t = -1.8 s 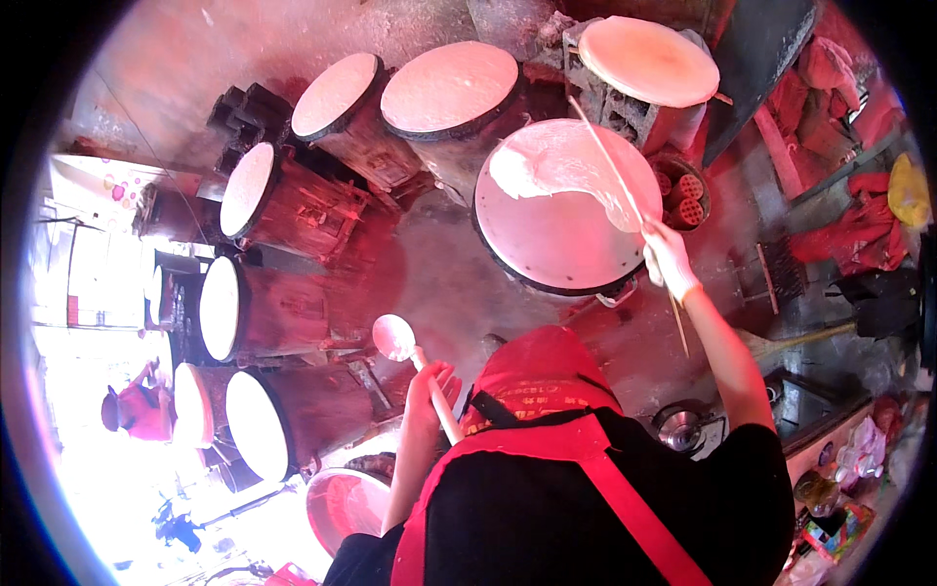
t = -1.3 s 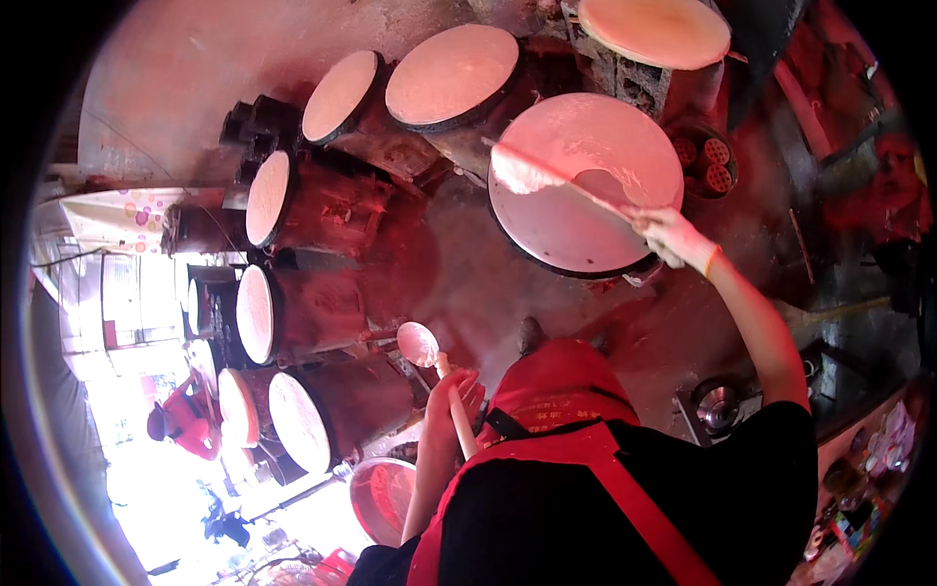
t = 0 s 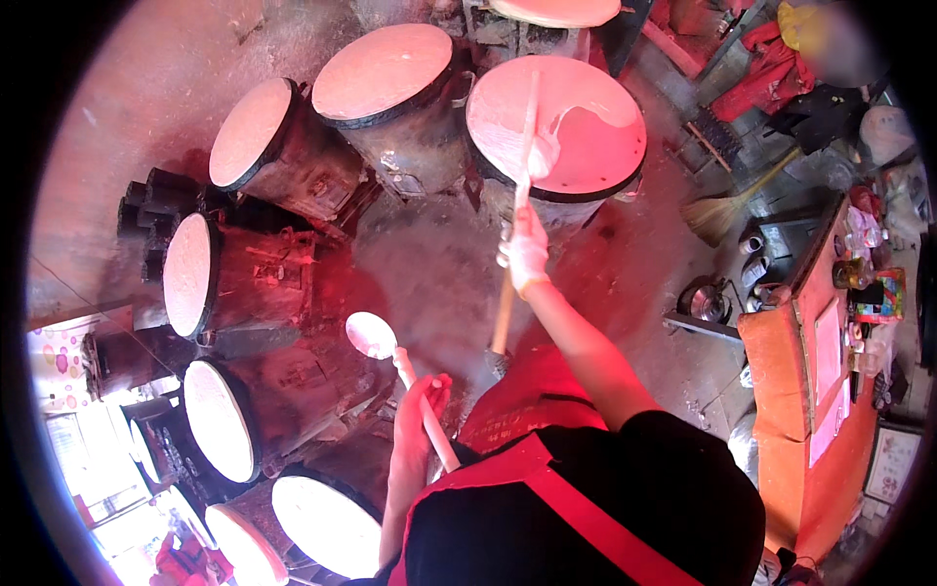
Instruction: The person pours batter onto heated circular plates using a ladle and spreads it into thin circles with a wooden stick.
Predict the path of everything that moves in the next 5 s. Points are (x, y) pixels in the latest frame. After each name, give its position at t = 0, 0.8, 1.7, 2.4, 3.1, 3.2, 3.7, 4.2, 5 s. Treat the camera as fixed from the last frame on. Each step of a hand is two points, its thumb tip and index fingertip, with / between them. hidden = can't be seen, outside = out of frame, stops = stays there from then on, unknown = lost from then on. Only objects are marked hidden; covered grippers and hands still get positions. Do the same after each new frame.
metal ladle with white handle: (401, 360) (479, 304) (541, 268) (519, 259) (516, 195) (537, 179) (536, 173) (451, 337) (296, 343)
long flat wooden stick: (520, 209) (613, 199) (656, 157) (650, 185) (620, 219) (628, 215) (627, 201) (559, 262) (655, 196)
left hand: (427, 380)/(434, 385) (502, 327)/(509, 328) (570, 284)/(568, 283) (542, 279)/(540, 282) (533, 210)/(531, 215) (548, 182)/(547, 186) (533, 175)/(547, 177) (456, 337)/(459, 341) (305, 339)/(307, 344)
right hand: (527, 207)/(522, 198) (616, 207)/(605, 200) (664, 167)/(650, 161) (642, 198)/(642, 183) (633, 248)/(631, 231) (626, 240)/(627, 225) (630, 221)/(627, 204) (601, 271)/(594, 245) (647, 180)/(644, 179)

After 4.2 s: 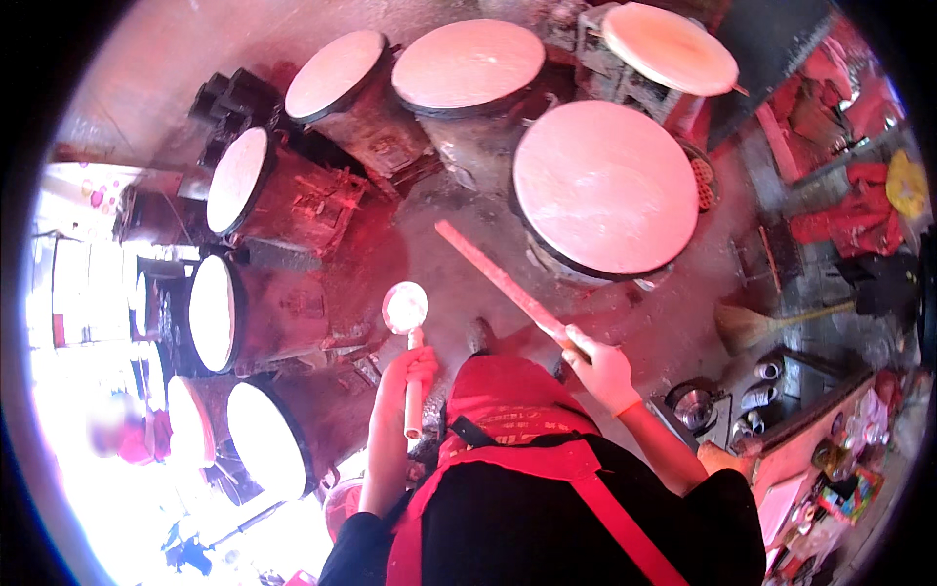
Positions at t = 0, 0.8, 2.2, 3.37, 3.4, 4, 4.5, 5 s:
metal ladle with white handle: (414, 344) (297, 286) (294, 418) (299, 473) (301, 474) (425, 503) (439, 508) (405, 517)
long flat wooden stick: (545, 319) (677, 293) (219, 329) (189, 363) (187, 361) (303, 497) (360, 535) (333, 479)
thin round pancake: (211, 312) (211, 312) (214, 320) (208, 415) (205, 412) (197, 416) (189, 420) (189, 420)
left hand: (419, 346)/(419, 351) (305, 287)/(305, 292) (293, 413)/(295, 409) (299, 471)/(298, 466) (300, 472)/(300, 467) (417, 500)/(422, 500) (435, 504)/(435, 504) (404, 517)/(411, 520)
right hand: (578, 345)/(585, 318) (676, 274)/(675, 271) (206, 301)/(208, 301) (192, 375)/(195, 371) (191, 373)/(194, 369) (283, 494)/(295, 493) (340, 529)/(363, 539) (315, 469)/(325, 470)

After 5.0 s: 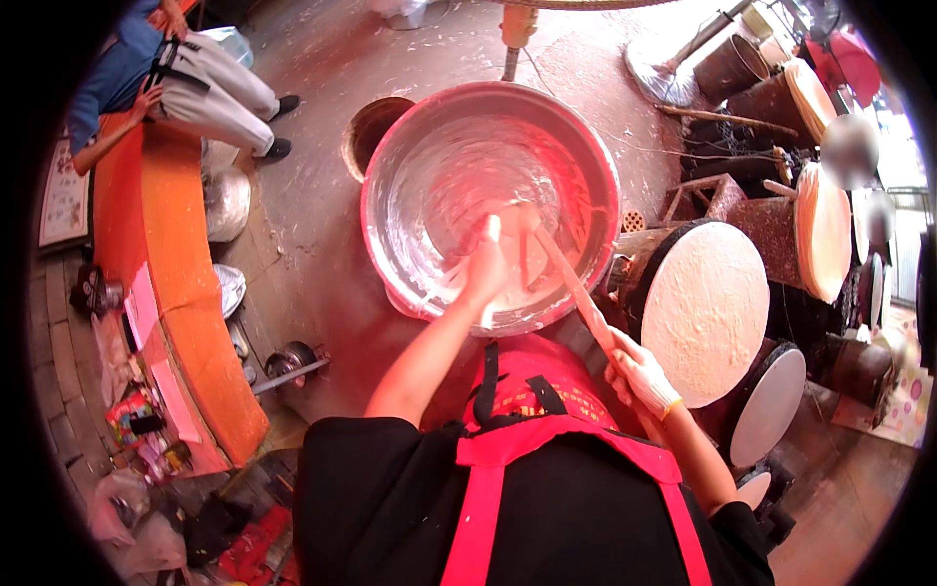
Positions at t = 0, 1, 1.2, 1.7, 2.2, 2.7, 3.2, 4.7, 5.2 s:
metal ladle with white handle: (493, 242) (484, 295) (437, 342) (440, 306) (643, 388) (817, 454) (780, 444) (704, 422) (703, 425)
long flat wooden stick: (597, 325) (595, 355) (618, 351) (568, 358) (695, 465) (750, 496) (739, 477) (754, 438) (757, 435)
left hand: (493, 248)/(483, 238) (503, 309)/(502, 294) (470, 356)/(468, 325) (456, 301)/(449, 306) (639, 385)/(637, 397) (808, 458)/(806, 455) (771, 451)/(775, 442) (682, 451)/(676, 453) (686, 456)/(686, 448)
right hand: (621, 354)/(612, 333) (625, 394)/(622, 359) (649, 388)/(654, 364) (596, 386)/(585, 375) (669, 489)/(683, 478) (730, 516)/(741, 503) (724, 489)/(735, 481) (751, 445)/(756, 434) (752, 444)/(756, 433)

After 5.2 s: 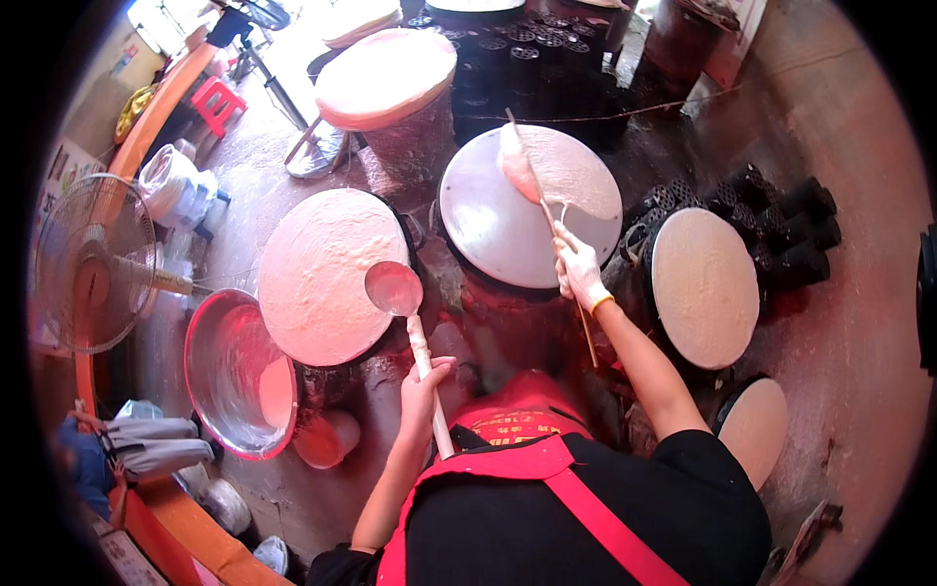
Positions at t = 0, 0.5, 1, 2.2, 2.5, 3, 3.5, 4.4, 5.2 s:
metal ladle with white handle: (416, 331) (443, 347) (427, 379) (384, 375) (338, 440) (360, 418) (412, 398) (458, 366) (476, 322)
long flat wooden stick: (555, 231) (563, 217) (574, 202) (552, 319) (425, 237) (526, 294) (560, 303) (593, 290) (596, 297)
left hand: (447, 366)/(449, 358) (483, 368)/(479, 355) (471, 386)/(468, 376) (408, 412)/(414, 408) (367, 465)/(373, 457) (385, 454)/(392, 447) (435, 437)/(437, 427) (478, 392)/(476, 388) (488, 336)/(488, 343)
right hand: (560, 244)/(554, 231) (578, 230)/(568, 217) (591, 210)/(576, 203) (550, 333)/(540, 312) (440, 227)/(434, 226) (530, 290)/(528, 281) (563, 310)/(557, 296) (589, 291)/(588, 274) (607, 308)/(600, 293)

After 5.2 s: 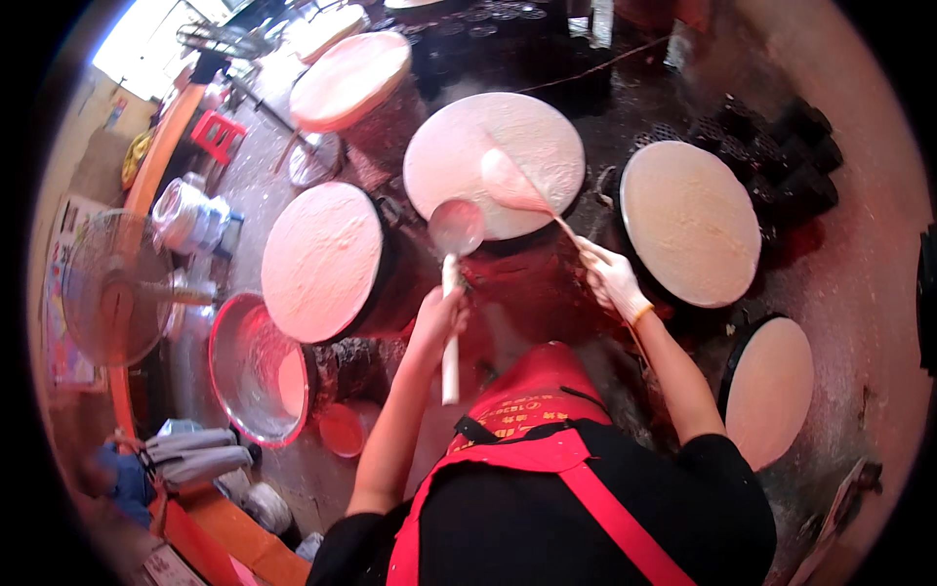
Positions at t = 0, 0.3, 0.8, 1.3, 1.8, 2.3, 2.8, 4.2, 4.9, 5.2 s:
metal ladle with white handle: (451, 275) (505, 220) (448, 265) (395, 276) (433, 291) (480, 266) (401, 288) (333, 233) (733, 271) (720, 274)
long flat wooden stick: (577, 243) (572, 240) (548, 264) (530, 304) (621, 195) (782, 161) (689, 33) (619, 208) (766, 353) (713, 380)
thin round pancake: (690, 223) (690, 223) (690, 223) (690, 223) (690, 223) (736, 211) (671, 146) (353, 84) stops
left hand: (465, 288)/(466, 295) (507, 235)/(507, 225) (456, 264)/(454, 270) (402, 283)/(400, 288) (419, 305)/(442, 305) (466, 286)/(494, 279) (406, 304)/(421, 292) (327, 250)/(342, 245) (720, 283)/(723, 266) (716, 290)/(709, 278)
right hand: (589, 252)/(582, 239) (579, 261)/(572, 249) (565, 282)/(567, 268) (540, 340)/(558, 316) (628, 219)/(647, 208) (759, 204)/(752, 202) (664, 48)/(658, 47) (611, 220)/(603, 220) (754, 400)/(764, 375) (702, 406)/(715, 388)

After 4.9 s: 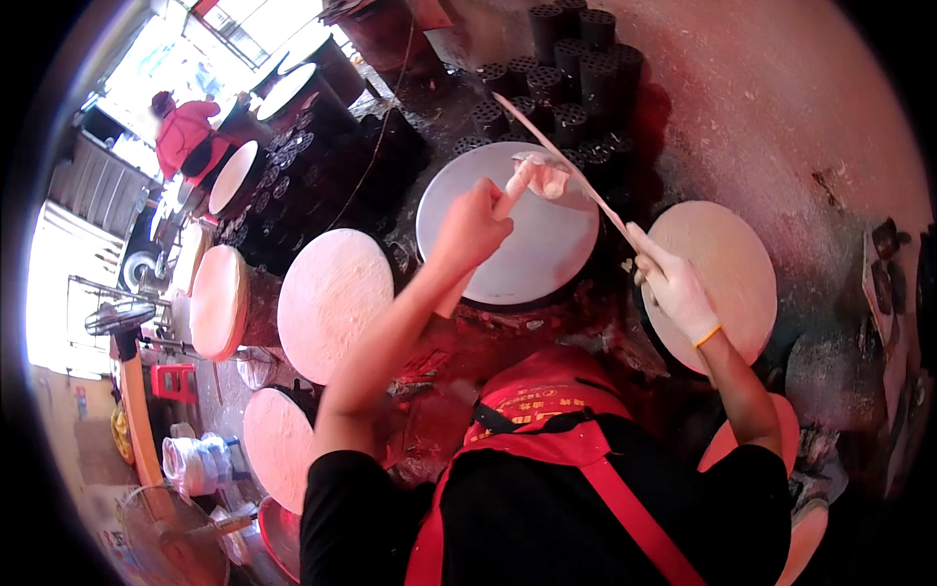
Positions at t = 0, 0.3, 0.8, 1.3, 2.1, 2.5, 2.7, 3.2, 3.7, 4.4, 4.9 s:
metal ladle with white handle: (508, 198) (530, 202) (437, 210) (386, 354) (414, 373) (449, 378) (444, 387) (451, 410) (434, 372) (371, 454) (373, 450)
long flat wooden stick: (615, 220) (613, 280) (595, 260) (531, 225) (588, 241) (533, 235) (599, 223) (576, 199) (598, 243) (432, 255) (489, 317)
left hand: (505, 218)/(496, 204) (539, 216)/(526, 214) (453, 229)/(456, 245) (412, 376)/(414, 382) (438, 381)/(447, 379) (474, 383)/(482, 381) (468, 389)/(478, 386) (477, 413)/(487, 410) (458, 386)/(469, 386) (391, 471)/(398, 464) (389, 469)/(400, 466)
right hand: (644, 267)/(635, 237) (624, 309)/(623, 284) (597, 271)/(598, 252) (535, 227)/(535, 210) (582, 244)/(578, 226) (544, 241)/(532, 229) (589, 221)/(571, 209) (577, 205)/(563, 200) (604, 259)/(594, 245) (437, 256)/(442, 246) (488, 315)/(491, 299)

